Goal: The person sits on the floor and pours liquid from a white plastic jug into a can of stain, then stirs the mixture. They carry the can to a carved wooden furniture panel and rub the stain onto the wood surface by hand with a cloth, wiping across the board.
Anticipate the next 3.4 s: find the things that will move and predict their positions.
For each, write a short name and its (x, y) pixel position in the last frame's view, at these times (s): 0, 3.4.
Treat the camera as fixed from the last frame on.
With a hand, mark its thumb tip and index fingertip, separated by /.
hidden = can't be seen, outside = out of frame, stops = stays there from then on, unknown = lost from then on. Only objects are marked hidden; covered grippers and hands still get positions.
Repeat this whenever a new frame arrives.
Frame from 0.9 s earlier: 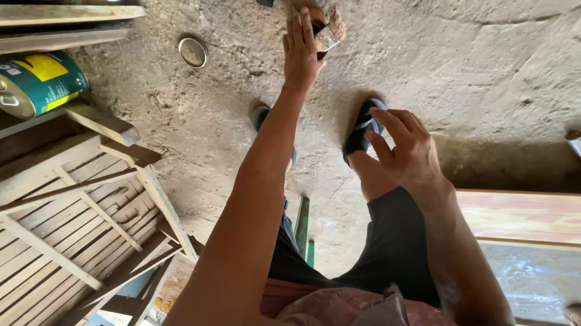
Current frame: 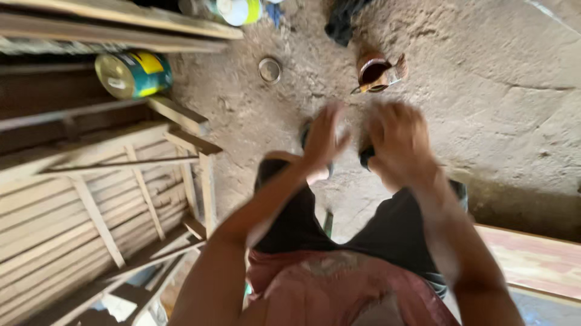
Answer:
left hand: (350, 129)/(339, 100) outside
right hand: (366, 142)/(367, 119) (378, 31)/outside

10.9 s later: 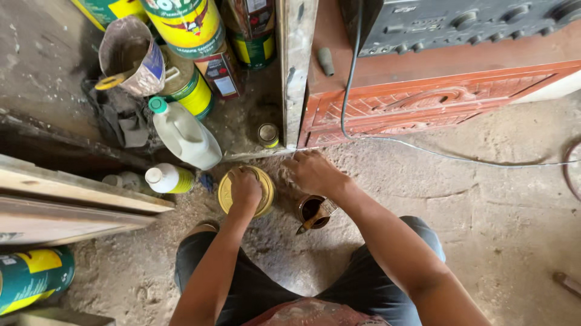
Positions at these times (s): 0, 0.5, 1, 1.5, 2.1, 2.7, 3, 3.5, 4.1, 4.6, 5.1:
large green and yellow can with gold top: (246, 191) (249, 194) (254, 196) (254, 197) (255, 192) (237, 210) (237, 210) (237, 210) hidden hidden hidden
left hand: (256, 182)/(251, 175) (257, 186)/(248, 165) (255, 191)/(253, 168) (256, 195)/(252, 168) (257, 196)/(243, 177) outside unknown
right hand: (292, 176)/(287, 164) (291, 187)/(285, 171) (282, 190)/(278, 173) (281, 185)/(273, 171) (286, 199)/(277, 189) (302, 304)/(277, 295) outside outside unknown

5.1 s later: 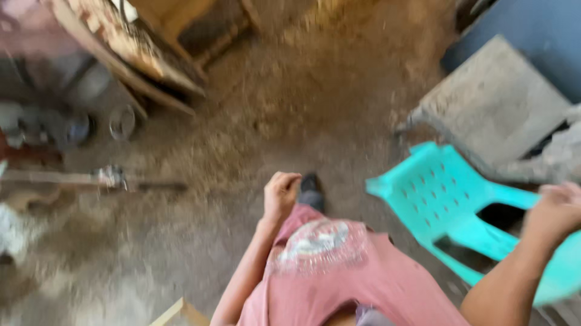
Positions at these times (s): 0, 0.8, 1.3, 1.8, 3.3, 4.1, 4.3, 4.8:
dark metal chisel: hidden hidden hidden hidden (336, 289) outside outside outside
left hand: (299, 181)/(298, 176) outside unknown
right hand: (538, 186)/(543, 182) outside outside outside (324, 281)/(322, 280) outside outside outside

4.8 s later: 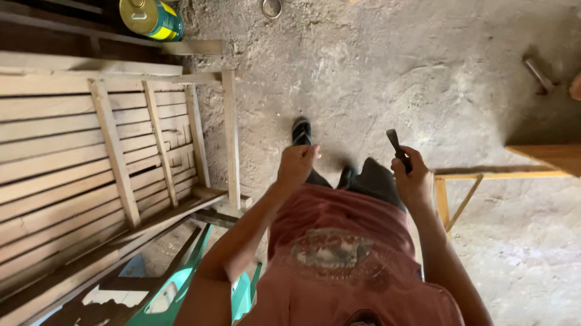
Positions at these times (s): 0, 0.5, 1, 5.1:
dark metal chisel: (399, 150) (379, 72) outside hidden
left hand: (319, 146)/(308, 160) (347, 102)/(343, 90) (365, 72)/(356, 63) (300, 5)/outside
right hand: (399, 156)/(404, 145) (356, 61)/(356, 50) (367, 21)/outside unknown

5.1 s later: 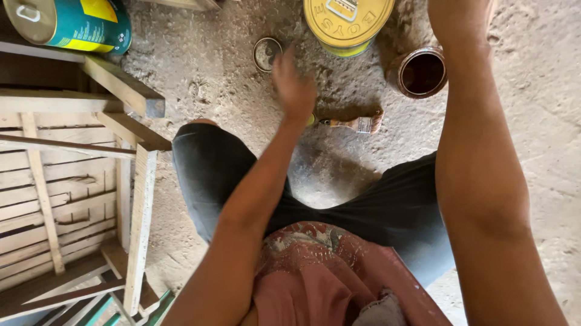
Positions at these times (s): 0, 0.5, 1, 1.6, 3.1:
large green and yellow can with gold top: (348, 23) (352, 15) (442, 34) (527, 127) (554, 121)
left hand: (309, 65)/(293, 37) (352, 45)/(356, 1) (479, 35)/outside (534, 141)/(539, 91) (522, 104)/(519, 69)

